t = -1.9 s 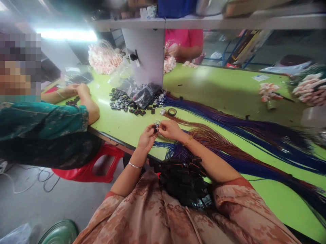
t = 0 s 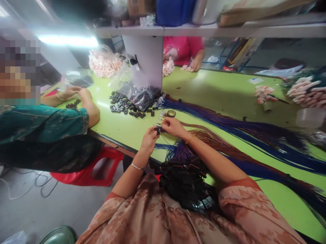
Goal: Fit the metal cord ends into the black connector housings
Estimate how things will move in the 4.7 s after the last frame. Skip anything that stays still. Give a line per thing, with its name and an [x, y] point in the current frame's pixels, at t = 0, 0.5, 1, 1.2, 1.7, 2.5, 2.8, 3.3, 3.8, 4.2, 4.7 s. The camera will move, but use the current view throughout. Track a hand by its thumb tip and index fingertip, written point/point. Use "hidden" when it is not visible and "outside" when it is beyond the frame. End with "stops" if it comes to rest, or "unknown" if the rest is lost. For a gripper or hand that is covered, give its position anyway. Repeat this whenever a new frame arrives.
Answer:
black connector housing: hidden hidden hidden hidden hidden [144, 117] [148, 122] [147, 131] [151, 130] [155, 131] [156, 133]
left hand: [158, 131]/[156, 128] [157, 131]/[156, 128] [160, 132]/[158, 128] [161, 132]/[159, 129] [186, 149]/[191, 142] [143, 116]/[144, 116] [147, 122]/[148, 122] [147, 130]/[149, 129] [152, 130]/[152, 127] [155, 132]/[155, 128] [157, 134]/[153, 131]
right hand: [163, 126]/[163, 127] [162, 130]/[164, 130] [163, 131]/[164, 132] [163, 131]/[164, 132] [166, 128]/[165, 130] [157, 140]/[157, 141] [160, 136]/[160, 138] [158, 133]/[159, 135] [160, 134]/[161, 135] [160, 135]/[162, 136] [160, 136]/[160, 138]

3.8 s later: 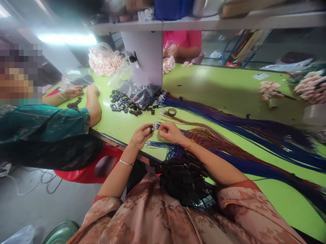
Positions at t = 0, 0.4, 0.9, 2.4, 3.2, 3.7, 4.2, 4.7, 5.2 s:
black connector housing: [151, 129] [154, 129] [155, 131] [155, 131] [156, 131] [156, 131] [158, 132] stops
left hand: [152, 129]/[151, 125] [155, 131]/[155, 127] [157, 132]/[153, 130] [156, 132]/[154, 129] [156, 131]/[154, 128] [157, 132]/[155, 128] [160, 133]/[157, 129] stops
right hand: [160, 133]/[161, 134] [160, 133]/[162, 135] [160, 135]/[160, 136] [164, 125]/[164, 125] [161, 131]/[163, 133] [160, 133]/[163, 134] [162, 135]/[163, 137] [172, 123]/[174, 124] [163, 118]/[162, 119]

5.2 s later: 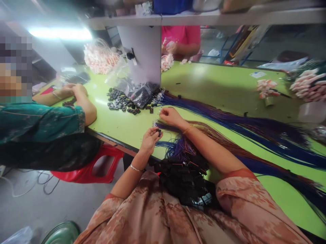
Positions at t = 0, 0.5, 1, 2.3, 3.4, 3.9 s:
left hand: [160, 132]/[157, 129] [157, 131]/[156, 128] [158, 131]/[156, 129] [178, 143]/[181, 139] [146, 132]/[145, 128] [150, 134]/[150, 130]
right hand: [162, 116]/[161, 117] [162, 129]/[164, 132] [162, 130]/[165, 134] [156, 144]/[158, 143] [156, 135]/[157, 137] [155, 135]/[160, 138]

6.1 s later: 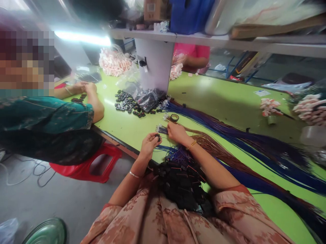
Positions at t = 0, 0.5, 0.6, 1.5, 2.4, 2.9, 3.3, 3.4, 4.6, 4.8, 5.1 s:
right hand: [169, 130]/[168, 129] [164, 132]/[164, 133] [165, 135]/[165, 136] [164, 140]/[164, 141] [171, 129]/[171, 130] [168, 128]/[169, 128] [170, 125]/[170, 125] [171, 124]/[170, 125] [166, 137]/[168, 140] stops

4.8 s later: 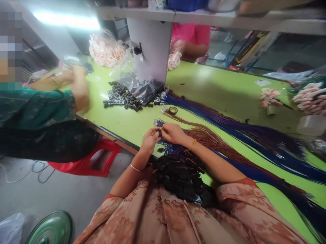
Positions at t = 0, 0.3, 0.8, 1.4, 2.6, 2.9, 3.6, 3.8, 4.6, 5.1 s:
black connector housing: hidden hidden hidden hidden hidden hidden [137, 113] [139, 116] [152, 132] [155, 132]
handful of black connector housings: hidden hidden hidden [129, 104] [132, 106] [144, 115] [142, 113] stops
bundle of blue cords with metal ends: [165, 142] [165, 142] [155, 141] [158, 133] [157, 133] [157, 135] [156, 135] [157, 135] hidden hidden
left hand: [160, 132]/[159, 130] [160, 132]/[158, 129] [195, 168]/[198, 158] [200, 169]/[191, 151] [132, 101]/[128, 99] [139, 109]/[140, 106] [139, 117]/[137, 113] [138, 120]/[137, 114] [152, 132]/[152, 127] [154, 131]/[154, 129]
right hand: [163, 132]/[164, 134] [163, 133]/[164, 135] [157, 140]/[159, 141] [160, 135]/[163, 136] [160, 135]/[160, 134] [162, 135]/[161, 136] [161, 134]/[160, 135] [163, 131]/[163, 132] [159, 135]/[161, 136] [159, 136]/[160, 137]

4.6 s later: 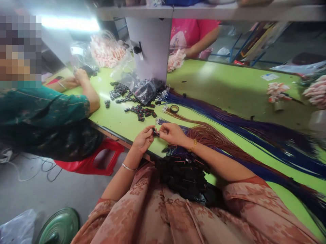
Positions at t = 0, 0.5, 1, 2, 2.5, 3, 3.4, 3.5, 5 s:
black connector housing: [154, 131] [156, 131] [157, 134] [180, 147] [168, 139] [159, 132] [159, 132] [160, 132] [162, 134]
left hand: [154, 130]/[154, 126] [156, 130]/[155, 127] [158, 132]/[155, 130] [182, 151]/[185, 148] [169, 138]/[167, 135] [158, 130]/[158, 129] [159, 130]/[158, 129] [160, 131]/[158, 130] [163, 131]/[161, 130]
right hand: [161, 134]/[163, 135] [161, 135]/[162, 136] [160, 135]/[161, 137] [171, 118]/[170, 118] [162, 125]/[162, 126] [164, 134]/[167, 135] [165, 135]/[166, 136] [164, 135]/[166, 136] [171, 121]/[172, 122]

